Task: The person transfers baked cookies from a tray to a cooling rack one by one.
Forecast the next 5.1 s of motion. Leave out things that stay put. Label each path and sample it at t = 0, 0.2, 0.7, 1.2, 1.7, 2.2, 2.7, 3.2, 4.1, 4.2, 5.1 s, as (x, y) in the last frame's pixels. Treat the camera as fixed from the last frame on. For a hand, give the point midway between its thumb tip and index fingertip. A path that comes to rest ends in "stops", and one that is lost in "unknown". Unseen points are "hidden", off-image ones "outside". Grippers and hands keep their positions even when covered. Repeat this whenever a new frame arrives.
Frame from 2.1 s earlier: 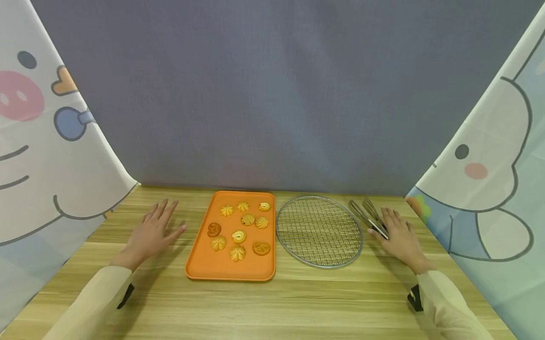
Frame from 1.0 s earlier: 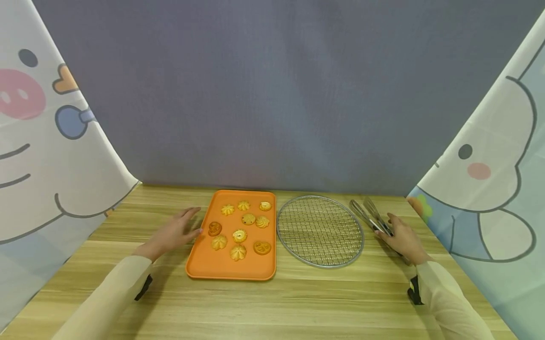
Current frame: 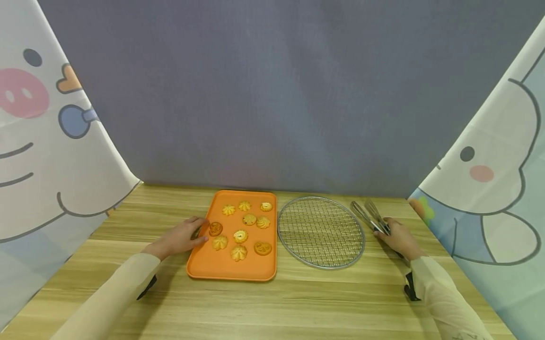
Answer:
metal tongs: (381, 226) (382, 226) (382, 226) (384, 225) (384, 220) (375, 218) (362, 218) (345, 218) (316, 220) (314, 220) (297, 220)
right hand: (384, 229) (384, 229) (385, 229) (387, 227) (389, 221) (378, 218) (361, 219) (344, 219) (313, 224) (311, 224) (293, 223)

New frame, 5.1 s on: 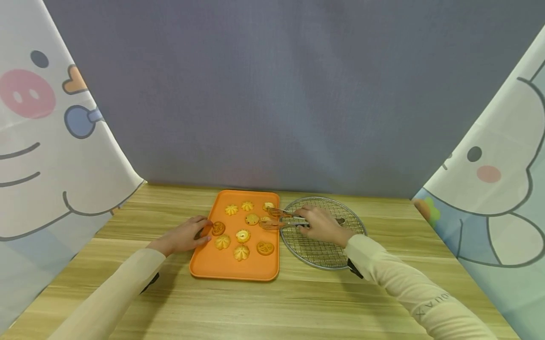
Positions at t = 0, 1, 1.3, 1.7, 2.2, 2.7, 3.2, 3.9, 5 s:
metal tongs: (300, 220) (295, 220) (296, 220) (295, 220) (294, 219) (295, 219) (303, 213) (326, 210) (330, 211)
yellow ridged cookie: (266, 222) (266, 222) (266, 222) (266, 222) (266, 222) (266, 221) (273, 212) (295, 206) (301, 207)
right hand: (295, 223) (293, 222) (293, 222) (292, 222) (292, 222) (293, 222) (299, 217) (324, 215) (330, 214)

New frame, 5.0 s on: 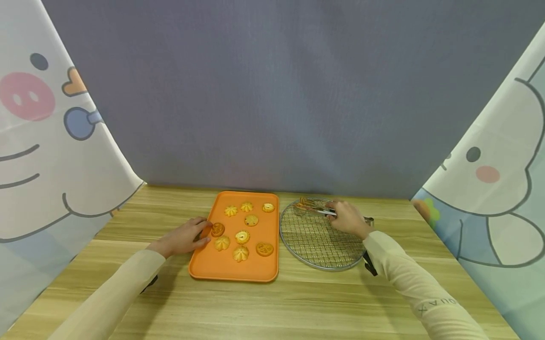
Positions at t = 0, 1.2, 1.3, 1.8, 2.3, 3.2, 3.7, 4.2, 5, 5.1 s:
metal tongs: (330, 212) (324, 215) (321, 216) (315, 227) (306, 236) (300, 240) (300, 240) (303, 232) (327, 218) (328, 218)
brown round cookie: (265, 249) (265, 249) (265, 249) (265, 249) (265, 249) (265, 249) (264, 248) (266, 240) (293, 217) (295, 216)
right hand: (329, 214) (321, 218) (319, 220) (313, 231) (303, 241) (296, 246) (296, 246) (300, 237) (324, 222) (326, 222)

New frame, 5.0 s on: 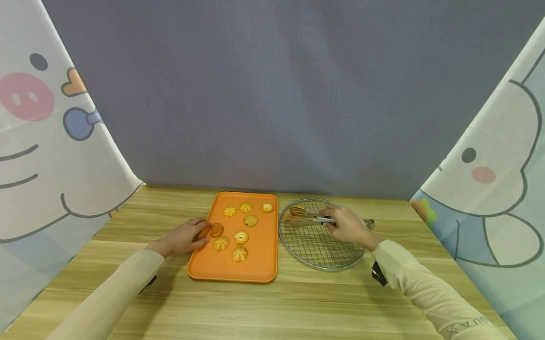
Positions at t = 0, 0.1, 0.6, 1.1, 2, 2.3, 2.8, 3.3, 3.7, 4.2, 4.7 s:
metal tongs: (325, 218) (327, 218) (340, 214) (346, 212) (343, 212) (344, 212) (336, 213) (321, 212) (308, 209) (300, 206) (296, 206)
brown round cookie: (292, 217) (294, 216) (307, 213) (316, 209) (314, 210) (314, 210) (314, 210) hidden hidden hidden hidden
right hand: (323, 222) (325, 222) (338, 217) (346, 216) (345, 216) (345, 215) (335, 215) (318, 216) (307, 213) (298, 208) (293, 209)

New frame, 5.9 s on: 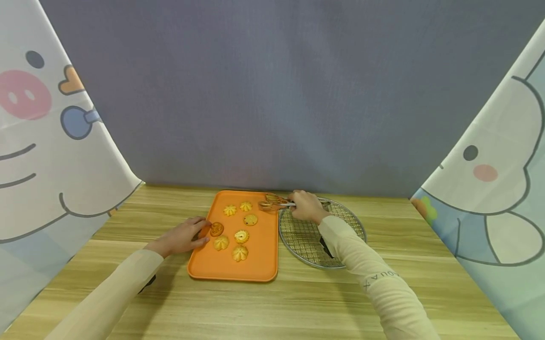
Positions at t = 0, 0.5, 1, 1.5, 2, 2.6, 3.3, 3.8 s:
metal tongs: (292, 203) (291, 203) (290, 204) (289, 204) (290, 204) (289, 204) (294, 202) (304, 203)
right hand: (289, 206) (288, 207) (288, 209) (288, 210) (287, 210) (287, 209) (292, 205) (301, 206)

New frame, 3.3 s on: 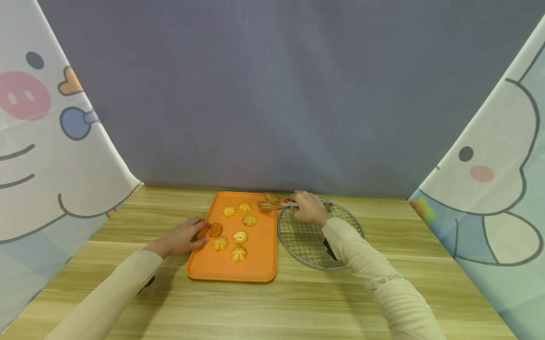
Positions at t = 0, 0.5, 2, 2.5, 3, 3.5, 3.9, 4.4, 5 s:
metal tongs: (293, 203) (303, 204) (356, 210) (362, 212) (362, 212) (357, 211) (341, 215) (325, 217) (299, 222)
pale yellow swirl cookie: (267, 203) (275, 203) (326, 204) (332, 208) stops
right hand: (290, 206) (300, 207) (355, 213) (363, 215) (363, 215) (357, 213) (340, 217) (322, 220) (296, 226)

